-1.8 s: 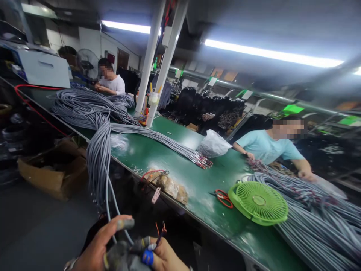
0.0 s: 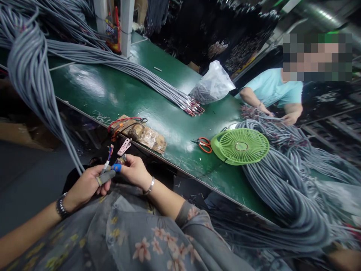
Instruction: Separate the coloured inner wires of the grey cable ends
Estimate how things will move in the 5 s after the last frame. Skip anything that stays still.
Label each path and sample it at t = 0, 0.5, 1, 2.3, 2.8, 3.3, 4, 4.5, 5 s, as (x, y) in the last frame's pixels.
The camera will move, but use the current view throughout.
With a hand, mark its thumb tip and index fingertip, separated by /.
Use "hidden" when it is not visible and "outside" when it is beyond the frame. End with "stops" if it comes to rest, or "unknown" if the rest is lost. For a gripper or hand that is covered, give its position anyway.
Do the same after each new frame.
pair of grey cables with coloured wire ends: (100, 176) (96, 172) (99, 173) (94, 171) (95, 171) (92, 168) (103, 164) (100, 169) (103, 164)
left hand: (118, 175)/(111, 181) (113, 171)/(108, 173) (114, 174)/(109, 177) (111, 170)/(106, 172) (113, 171)/(106, 174) (110, 169)/(103, 171) (121, 167)/(113, 169) (120, 171)/(111, 175) (119, 165)/(114, 165)
right hand: (107, 169)/(118, 168) (106, 177)/(118, 176) (105, 168)/(116, 167) (105, 167)/(116, 168) (105, 166)/(112, 165) (129, 147)/(125, 157) (129, 136)/(120, 147) (130, 137)/(121, 149) (126, 137)/(123, 146)

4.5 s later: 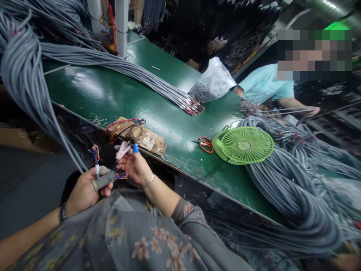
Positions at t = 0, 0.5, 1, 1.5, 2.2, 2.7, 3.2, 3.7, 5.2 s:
pair of grey cables with coloured wire ends: (98, 174) (101, 169) (96, 173) (104, 175) (99, 169) (102, 168) (104, 174) (100, 171) (101, 165)
left hand: (118, 176)/(109, 179) (118, 169)/(112, 169) (118, 172)/(109, 177) (119, 178)/(115, 180) (118, 171)/(109, 169) (122, 170)/(113, 170) (119, 178)/(114, 181) (117, 174)/(111, 175) (118, 168)/(111, 166)
right hand: (129, 139)/(119, 152) (124, 139)/(121, 149) (127, 141)/(118, 154) (109, 170)/(117, 169) (124, 145)/(121, 157) (125, 138)/(119, 150) (113, 172)/(118, 168) (118, 162)/(122, 166) (129, 141)/(120, 151)

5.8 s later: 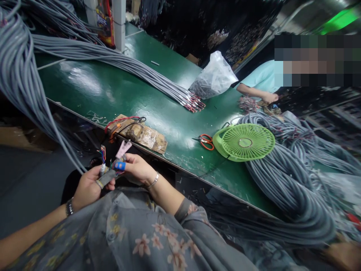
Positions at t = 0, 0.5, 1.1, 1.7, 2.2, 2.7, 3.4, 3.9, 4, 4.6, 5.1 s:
pair of grey cables with coloured wire ends: (102, 172) (99, 171) (97, 172) (89, 170) (101, 164) (101, 169) (101, 164) (97, 170) (97, 171) (99, 166) (98, 166)
left hand: (118, 176)/(112, 179) (119, 172)/(113, 175) (118, 175)/(112, 178) (110, 171)/(103, 173) (122, 167)/(117, 170) (120, 172)/(116, 175) (122, 167)/(117, 169) (120, 173)/(113, 174) (120, 173)/(112, 173) (119, 166)/(113, 167) (118, 168)/(112, 168)
right hand: (115, 164)/(118, 166) (117, 170)/(119, 166) (107, 168)/(116, 167) (126, 157)/(125, 165) (126, 138)/(120, 150) (128, 136)/(120, 151) (127, 137)/(119, 147) (128, 138)/(120, 149) (125, 140)/(120, 149) (126, 138)/(120, 146) (126, 138)/(120, 146)

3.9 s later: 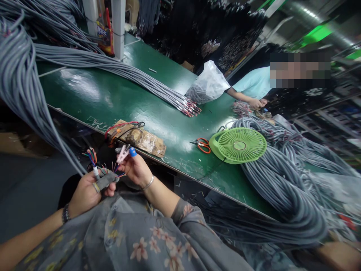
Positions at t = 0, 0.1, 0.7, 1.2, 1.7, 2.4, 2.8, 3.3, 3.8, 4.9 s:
pair of grey cables with coloured wire ends: (97, 175) (97, 175) (99, 171) (98, 171) (98, 175) (102, 171) (100, 173) (105, 178) (98, 171) (98, 172)
left hand: (121, 178)/(113, 178) (120, 177)/(112, 177) (119, 170)/(113, 171) (118, 172)/(112, 172) (118, 179)/(112, 177) (119, 173)/(113, 173) (117, 174)/(111, 174) (121, 183)/(115, 184) (115, 174)/(109, 172) (115, 177)/(110, 177)
right hand: (127, 142)/(119, 153) (125, 144)/(120, 153) (125, 142)/(119, 150) (126, 142)/(119, 150) (128, 142)/(120, 153) (129, 146)/(120, 154) (130, 150)/(120, 158) (115, 173)/(118, 172) (115, 169)/(118, 170) (111, 168)/(115, 168)

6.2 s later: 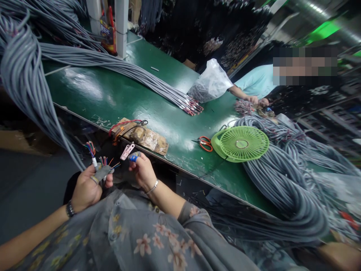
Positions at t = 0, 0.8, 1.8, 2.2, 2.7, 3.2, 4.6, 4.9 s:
pair of grey cables with coloured wire ends: (96, 168) (109, 164) (107, 171) (101, 168) (100, 169) (101, 170) (106, 167) (102, 168)
left hand: (112, 171)/(107, 168) (124, 166)/(118, 164) (124, 177)/(117, 177) (117, 169)/(111, 169) (117, 172)/(111, 169) (119, 174)/(114, 174) (122, 169)/(116, 168) (119, 170)/(113, 169)
right hand: (127, 157)/(132, 161) (128, 138)/(125, 149) (114, 172)/(121, 170) (113, 170)/(121, 168) (126, 160)/(126, 164) (116, 167)/(120, 166) (132, 138)/(124, 152) (129, 139)/(124, 149)

